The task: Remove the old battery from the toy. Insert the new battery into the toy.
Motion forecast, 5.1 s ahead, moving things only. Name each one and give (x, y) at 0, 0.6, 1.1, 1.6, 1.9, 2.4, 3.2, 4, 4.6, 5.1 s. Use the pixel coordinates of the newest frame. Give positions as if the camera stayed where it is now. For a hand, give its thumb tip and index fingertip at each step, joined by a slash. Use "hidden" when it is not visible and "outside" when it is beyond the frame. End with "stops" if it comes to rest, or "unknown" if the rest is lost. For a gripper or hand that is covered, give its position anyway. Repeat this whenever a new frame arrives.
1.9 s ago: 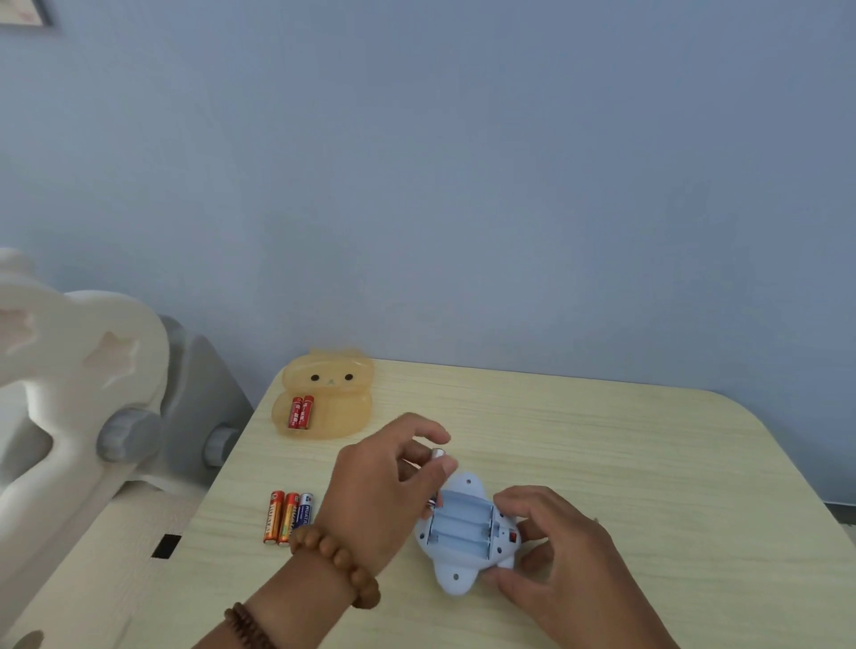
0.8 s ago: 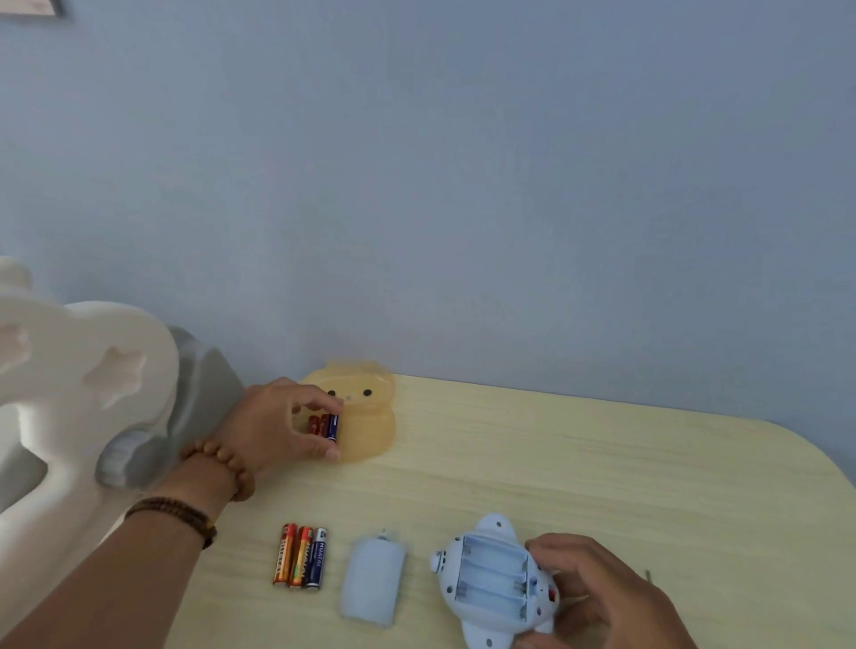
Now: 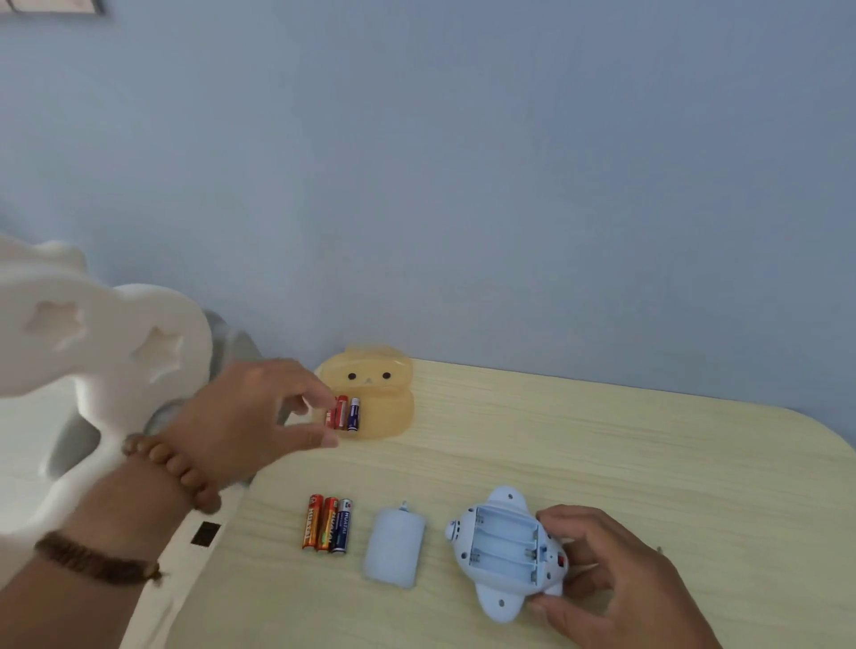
light blue plastic toy: (507, 551) (506, 550) (505, 550) (505, 553) (506, 556) (511, 561) (514, 556) (514, 569) (517, 571) (524, 568)
orange and red battery: (312, 522) (312, 522) (370, 464) (485, 476) (507, 506) (505, 525) (508, 521) (511, 539) (507, 542) (515, 537)
left hand: (343, 444)/(338, 406) (320, 556)/(346, 480) (368, 481)/(404, 453) (487, 491)/(509, 453) (509, 517)/(531, 487) (514, 535)/(531, 515) (506, 528)/(504, 518) (535, 634)/(528, 493) outside/(540, 514) (541, 641)/(544, 504)
right hand: (536, 626)/(530, 521) (536, 615)/(533, 544) (533, 611)/(531, 535) (535, 608)/(533, 536) (532, 608)/(532, 533) (533, 606)/(529, 532) (531, 604)/(534, 531) (522, 542)/(536, 538) (509, 549)/(526, 546) (529, 532)/(536, 525)

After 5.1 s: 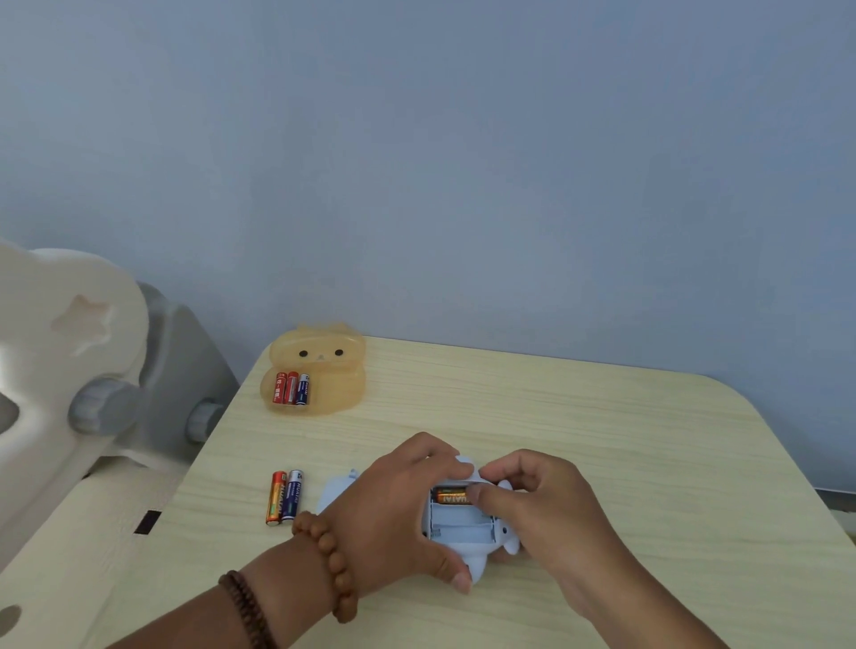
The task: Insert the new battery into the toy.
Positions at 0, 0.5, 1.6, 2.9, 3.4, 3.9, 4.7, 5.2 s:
orange and red battery: (276, 498) (276, 498) (343, 452) (467, 507) (466, 509) (469, 511) (474, 519) (465, 519)
left hand: (477, 583)/(484, 462) (474, 574)/(479, 446) (341, 449)/(338, 438) (473, 499)/(461, 484) (442, 496)/(441, 463) (451, 495)/(442, 479) (463, 514)/(437, 489) (328, 445)/(295, 427)
right hand: (470, 488)/(476, 482) (463, 503)/(475, 486) (470, 504)/(476, 492) (471, 514)/(481, 483) (477, 515)/(482, 491) stops

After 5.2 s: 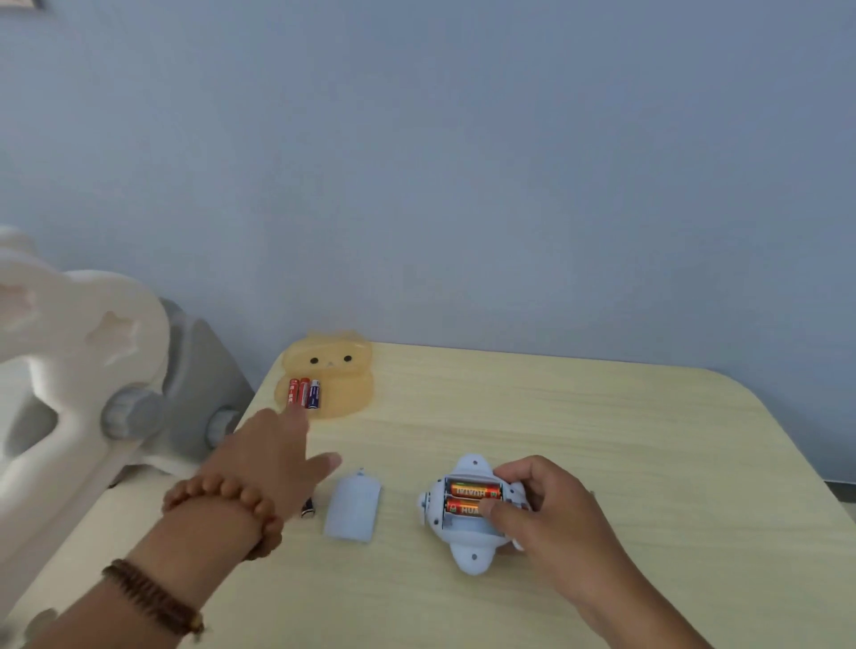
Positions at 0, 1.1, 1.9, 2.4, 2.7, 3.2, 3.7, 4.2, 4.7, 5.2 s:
orange and red battery: (467, 507) (460, 504) hidden hidden (485, 500) (474, 502) (469, 507) (474, 503) (468, 507) (459, 509)
blue and white battery: (308, 504) (480, 505) (477, 516) (482, 522) (478, 520) (471, 518) (472, 525) (465, 521) (465, 520) (453, 524)
left hand: (339, 444)/(308, 427) (484, 518)/(502, 498) (484, 524)/(491, 521) (469, 515)/(478, 533) (479, 504)/(484, 513) (478, 553)/(479, 457) (482, 511)/(470, 463) (474, 502)/(466, 457) (460, 476)/(459, 457) (418, 425)/(412, 416)
right hand: (485, 508)/(490, 489) (478, 505)/(486, 485) (492, 490)/(483, 462) (503, 488)/(484, 464) (495, 522)/(487, 471) (502, 519)/(491, 469) (491, 525)/(473, 470) (486, 514)/(461, 493) (482, 480)/(462, 479) (479, 519)/(458, 480)

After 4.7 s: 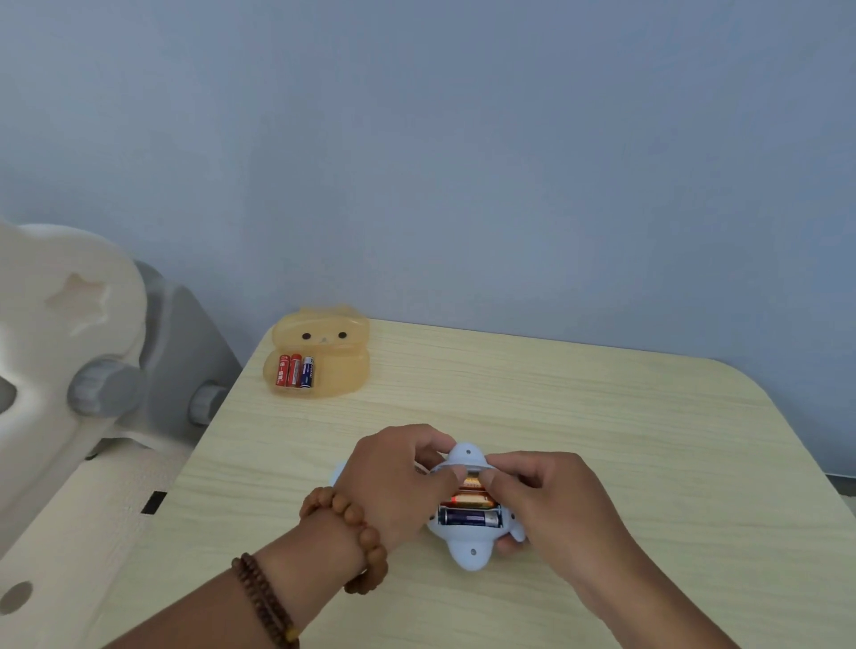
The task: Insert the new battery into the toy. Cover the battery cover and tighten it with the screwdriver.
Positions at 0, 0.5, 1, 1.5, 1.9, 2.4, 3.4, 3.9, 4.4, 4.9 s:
orange and red battery: (469, 499) (460, 501) (453, 499) (452, 500) hidden hidden hidden hidden hidden hidden
blue and white battery: (469, 517) (458, 520) (451, 518) (451, 520) hidden hidden hidden hidden hidden hidden
light blue battery cover: (352, 491) (352, 491) (352, 491) (428, 422) (462, 465) (456, 482) (474, 484) (479, 490) (471, 488) (478, 493)
left hand: (461, 466)/(460, 445) (419, 413)/(413, 401) (397, 480)/(362, 443) (446, 448)/(443, 373) (474, 492)/(490, 426) (466, 508)/(486, 442) (481, 503)/(494, 436) (484, 508)/(498, 448) (480, 525)/(478, 454) (480, 517)/(481, 461)
right hand: (485, 471)/(464, 470) (481, 512)/(460, 471) (475, 508)/(453, 473) (472, 498)/(463, 458) (468, 487)/(447, 480) (471, 490)/(455, 458) (507, 488)/(485, 451) (495, 471)/(484, 449) (496, 475)/(485, 448) (507, 483)/(491, 463)

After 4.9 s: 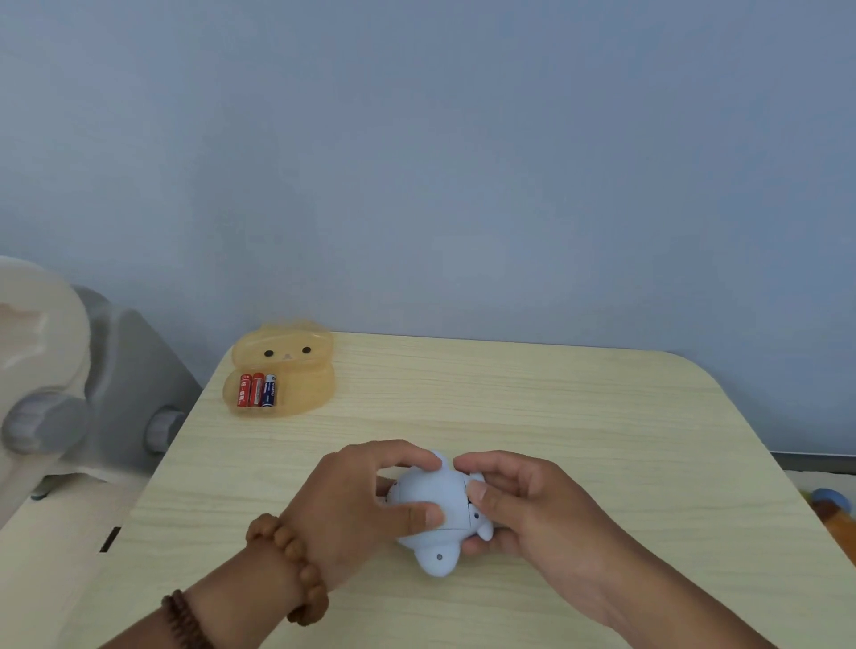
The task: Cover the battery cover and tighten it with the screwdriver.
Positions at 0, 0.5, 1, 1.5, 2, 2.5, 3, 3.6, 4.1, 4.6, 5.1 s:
small black screwdriver: hidden hidden (557, 517) (515, 487) (484, 488) (483, 484) (486, 490) (493, 479) (481, 485) (476, 488) (475, 489)
left hand: (446, 523)/(446, 467) (443, 515)/(440, 471) (430, 515)/(435, 471) (435, 507)/(436, 466) (441, 505)/(441, 465) (441, 503)/(440, 467) (440, 509)/(442, 465) (440, 505)/(442, 464) stops
right hand: (473, 487)/(457, 468) (485, 476)/(471, 448) (565, 512)/(554, 501) (517, 486)/(502, 468) (484, 473)/(472, 467) (500, 458)/(518, 476) (478, 460)/(509, 460) (466, 468)/(507, 474) (472, 460)/(497, 454) (463, 464)/(504, 459) (469, 469)/(503, 458)

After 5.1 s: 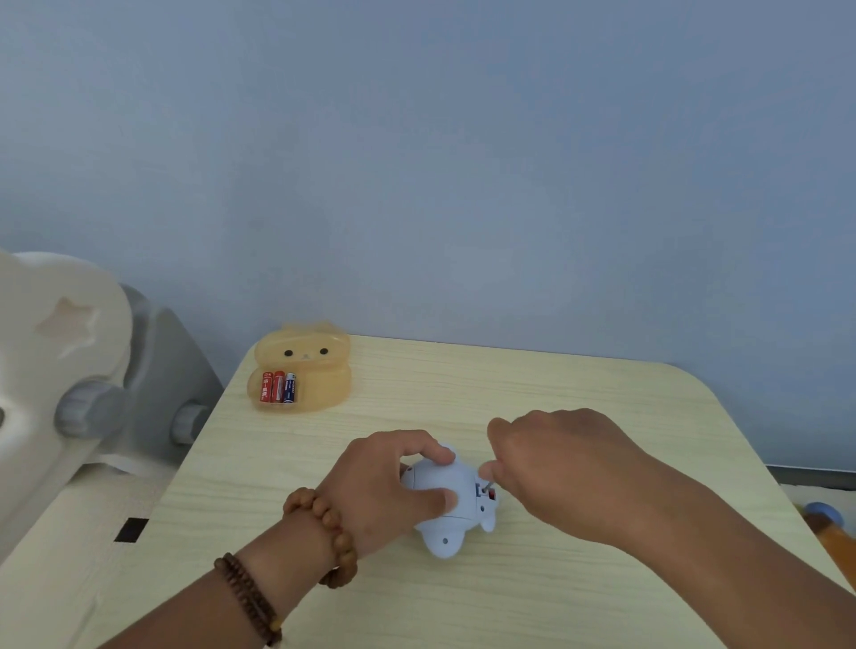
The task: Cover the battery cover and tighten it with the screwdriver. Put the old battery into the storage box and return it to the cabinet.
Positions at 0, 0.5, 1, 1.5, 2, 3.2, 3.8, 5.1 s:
light blue plastic toy: (447, 498) (448, 498) (446, 497) (445, 498) (444, 496) (413, 366) (413, 346) (405, 353)
blue and white battery: (290, 388) (290, 388) (290, 388) (290, 388) (290, 388) (290, 388) (290, 388) (353, 541)
light blue battery cover: (441, 488) (443, 488) (441, 487) (439, 488) (439, 486) (411, 363) (409, 343) (402, 350)
small black screwdriver: (491, 478) (492, 481) (495, 479) (557, 492) hidden hidden hidden (552, 517)
yellow animal-shaped storage tray: (301, 368) (301, 368) (301, 368) (301, 368) (301, 368) (301, 368) (305, 369) (366, 507)
left hand: (452, 493)/(452, 459) (454, 493)/(454, 458) (451, 491)/(452, 456) (449, 490)/(448, 457) (449, 490)/(447, 455) (366, 371)/(347, 330) (317, 405)/(261, 329) (330, 595)/(318, 431)
right hand: (481, 463)/(512, 455) (477, 460)/(516, 458) (483, 450)/(520, 462) (548, 504)/(553, 513) (547, 471)/(550, 471) (421, 395)/(429, 357) (423, 365)/(428, 328) (379, 595)/(422, 439)

